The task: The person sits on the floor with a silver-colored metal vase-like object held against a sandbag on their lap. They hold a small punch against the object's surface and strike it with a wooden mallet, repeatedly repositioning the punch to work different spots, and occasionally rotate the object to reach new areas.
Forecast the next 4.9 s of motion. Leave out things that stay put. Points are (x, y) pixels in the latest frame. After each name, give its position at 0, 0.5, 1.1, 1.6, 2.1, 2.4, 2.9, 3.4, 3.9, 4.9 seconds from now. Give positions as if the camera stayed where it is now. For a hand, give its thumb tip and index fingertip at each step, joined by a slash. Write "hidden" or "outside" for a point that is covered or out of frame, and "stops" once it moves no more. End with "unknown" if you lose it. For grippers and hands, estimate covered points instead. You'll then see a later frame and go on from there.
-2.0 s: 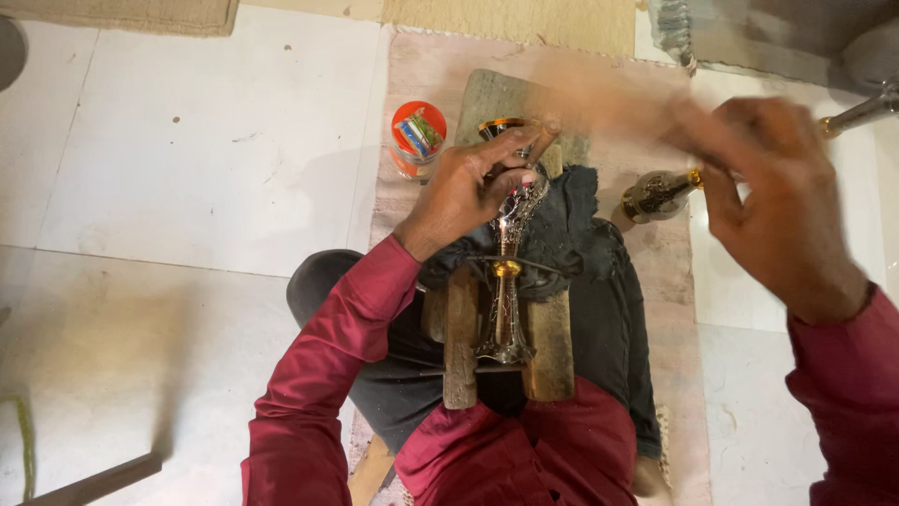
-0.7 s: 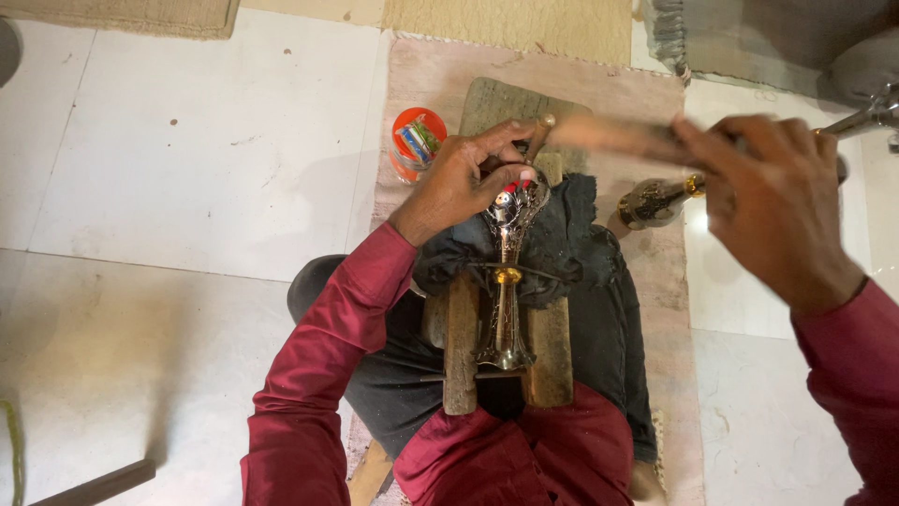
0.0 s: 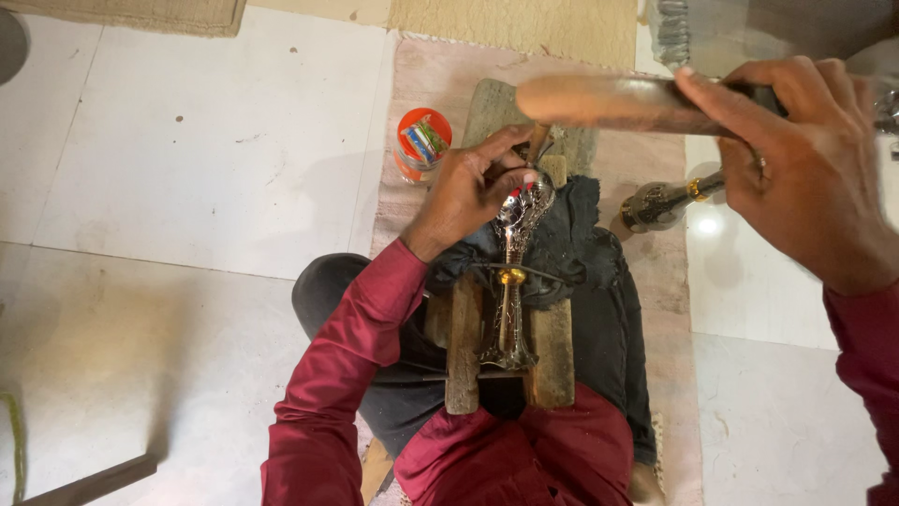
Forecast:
wooden mallet stick: (663, 105) (656, 105) (655, 111) (629, 73) (620, 68) (586, 54) (577, 48) (582, 99) (595, 89) (637, 185)
small metal punch: (535, 148) (494, 147) (506, 159) (497, 162) (497, 158) (498, 157) (499, 165) (499, 166) (501, 170) (538, 153)
left hand: (536, 175)/(534, 122) (511, 158)/(497, 108) (518, 172)/(504, 129) (517, 170)/(496, 125) (515, 173)/(495, 131) (516, 172)/(493, 128) (517, 180)/(498, 146) (515, 181)/(496, 153) (516, 185)/(494, 158) (533, 181)/(540, 136)
right hand: (733, 129)/(689, 86) (718, 134)/(683, 88) (693, 123)/(642, 100) (700, 101)/(623, 66) (696, 91)/(615, 56) (665, 93)/(597, 37) (658, 85)/(602, 27) (663, 131)/(595, 75) (668, 124)/(602, 64) (669, 228)/(656, 172)

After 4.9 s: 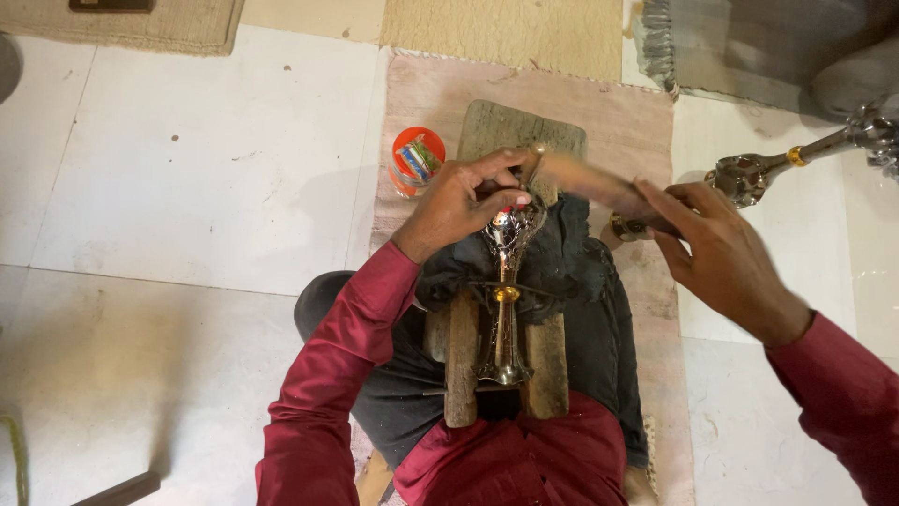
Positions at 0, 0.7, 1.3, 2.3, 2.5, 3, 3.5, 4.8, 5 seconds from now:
wooden mallet stick: (625, 198) (666, 138) (710, 104) (632, 188) (682, 106) (677, 112) (603, 228) (612, 156) (572, 151)
small metal punch: (530, 170) (533, 164) (535, 169) (508, 172) (509, 172) (512, 170) (496, 180) (452, 233) (447, 234)
left hand: (525, 197)/(531, 153) (527, 194)/(534, 144) (528, 194)/(540, 142) (511, 191)/(514, 145) (510, 193)/(512, 146) (508, 193)/(518, 142) (505, 200)/(496, 185) (475, 232)/(445, 214) (478, 229)/(449, 216)
right hand: (657, 239)/(643, 186) (715, 171)/(694, 116) (695, 174)/(722, 104) (686, 208)/(645, 175) (692, 171)/(708, 93) (686, 164)/(683, 100) (623, 272)/(625, 222) (636, 175)/(580, 151) (606, 177)/(541, 146)

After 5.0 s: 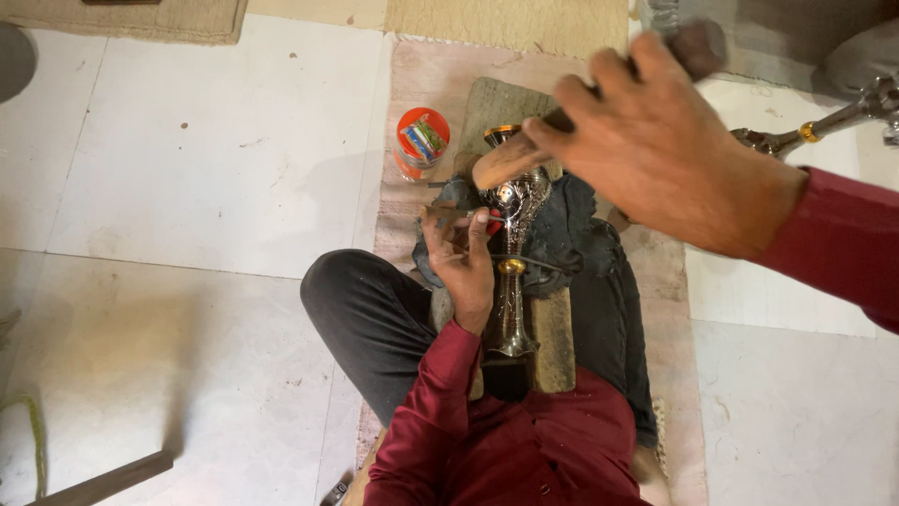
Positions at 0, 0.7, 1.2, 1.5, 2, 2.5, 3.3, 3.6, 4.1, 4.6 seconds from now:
wooden mallet stick: (576, 124) (453, 143) (555, 123) (576, 107) (527, 142) (553, 131) (559, 134) (540, 146) (557, 138) (597, 153)
small metal punch: (452, 215) (455, 216) (463, 221) (467, 222) (470, 222) (471, 224) (473, 223) stops
left hand: (483, 210)/(454, 197) (488, 212)/(462, 200) (490, 215)/(462, 199) (492, 215)/(469, 207) (494, 218)/(476, 220) (494, 214)/(476, 214) (494, 217)/(476, 208) (493, 218)/(470, 201) (492, 216)/(476, 203) (491, 218)/(467, 197)
right hand: (610, 149)/(544, 120) (486, 163)/(412, 132) (602, 156)/(523, 120) (611, 147)/(539, 109) (554, 168)/(476, 152) (561, 159)/(499, 136) (572, 155)/(511, 132) (578, 171)/(496, 151) (577, 159)/(515, 134) (616, 181)/(552, 138)

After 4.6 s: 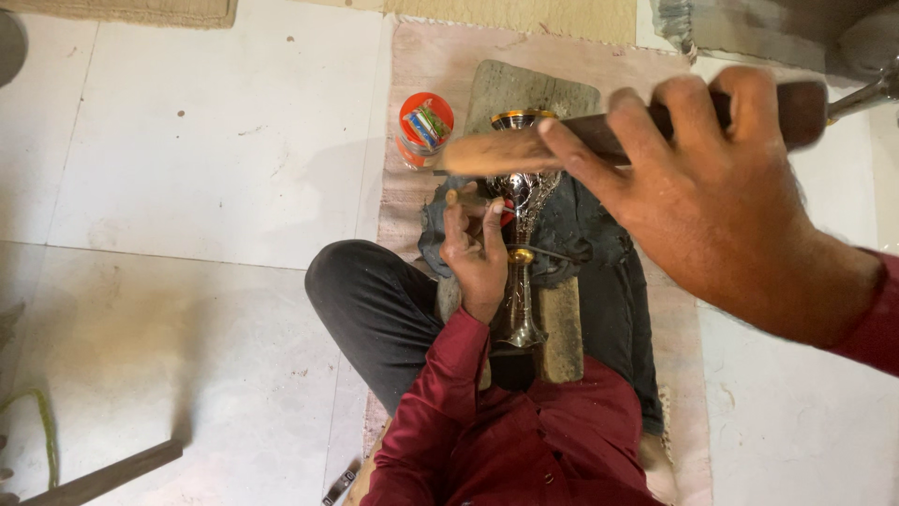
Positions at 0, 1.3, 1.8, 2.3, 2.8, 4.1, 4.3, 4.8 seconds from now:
wooden mallet stick: (611, 139) (622, 224) (650, 250) (682, 252) (689, 259) (603, 247) (611, 243) (697, 228)
small metal punch: (476, 205) (572, 214) (566, 207) (576, 207) (580, 209) (574, 183) (573, 197) (570, 197)
left hand: (497, 206)/(473, 185) (527, 216)/(582, 202) (530, 207)/(585, 194) (534, 208)/(590, 191) (529, 214)/(590, 193) (546, 196)/(582, 163) (552, 205)/(588, 187) (530, 200)/(583, 183)
right hand: (629, 168)/(564, 123) (624, 269)/(648, 216) (655, 285)/(679, 250) (657, 280)/(703, 239) (655, 287)/(698, 251) (612, 296)/(627, 245) (617, 283)/(630, 234) (651, 265)/(689, 226)

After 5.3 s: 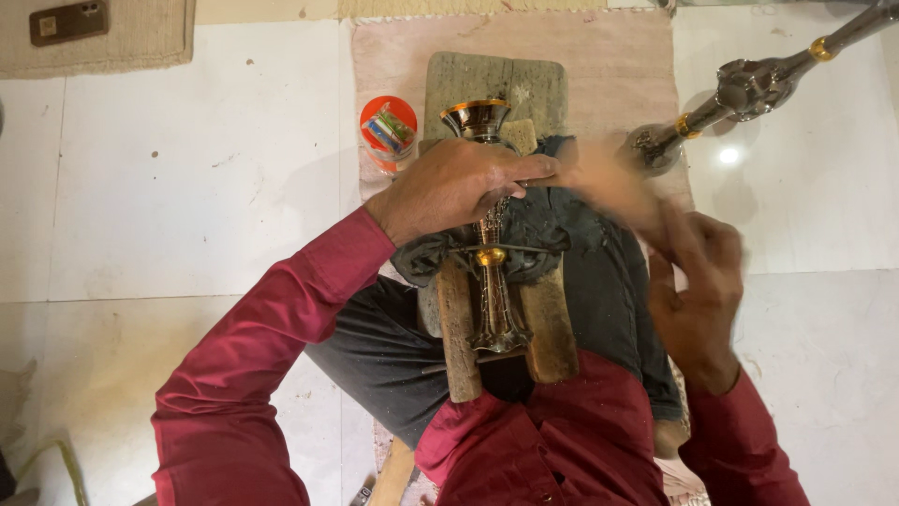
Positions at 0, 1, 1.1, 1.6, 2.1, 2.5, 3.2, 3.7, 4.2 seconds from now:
wooden mallet stick: (646, 211) (699, 216) (642, 213) (644, 215) (613, 216) (601, 201) (682, 198) (646, 194) (690, 196)
small metal punch: (541, 181) (554, 181) (547, 181) (551, 184) (527, 136) (538, 172) (548, 174) (545, 172) (553, 170)
left hand: (502, 187)/(555, 168) (505, 187)/(563, 167) (504, 189)/(560, 166) (503, 188)/(561, 171) (510, 164)/(543, 118) (516, 192)/(555, 156) (494, 184)/(549, 154) (505, 185)/(555, 152) (498, 189)/(559, 157)
right hand: (659, 252)/(668, 207) (656, 245)/(705, 203) (653, 265)/(669, 221) (652, 273)/(668, 236) (615, 268)/(638, 214) (616, 252)/(632, 196) (656, 230)/(688, 186) (663, 242)/(676, 199) (667, 235)/(716, 189)

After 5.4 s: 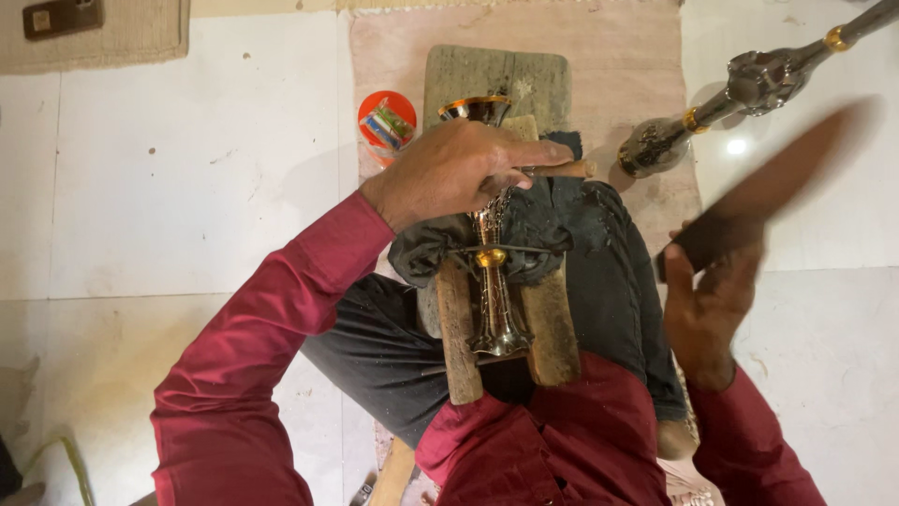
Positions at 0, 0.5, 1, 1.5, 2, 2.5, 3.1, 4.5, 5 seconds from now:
wooden mallet stick: (759, 197) (642, 200) (610, 203) (723, 157) (724, 156) (665, 166) (718, 170) (699, 106) (710, 83)
small metal punch: (560, 170) (533, 138) (539, 152) (546, 145) (550, 143) (551, 146) (557, 145) (515, 126) (520, 123)
left hand: (512, 184)/(565, 153) (519, 160)/(539, 125) (517, 177)/(549, 133) (522, 177)/(554, 121) (523, 174)/(558, 122) (524, 173)/(560, 125) (525, 175)/(564, 127) (507, 159)/(521, 98) (512, 156)/(529, 92)
right hand: (681, 249)/(733, 210) (642, 255)/(670, 201) (625, 247)/(630, 190) (685, 209)/(709, 174) (688, 208)/(721, 165) (695, 211)/(706, 161) (685, 214)/(722, 169) (696, 161)/(724, 87) (713, 130)/(739, 50)

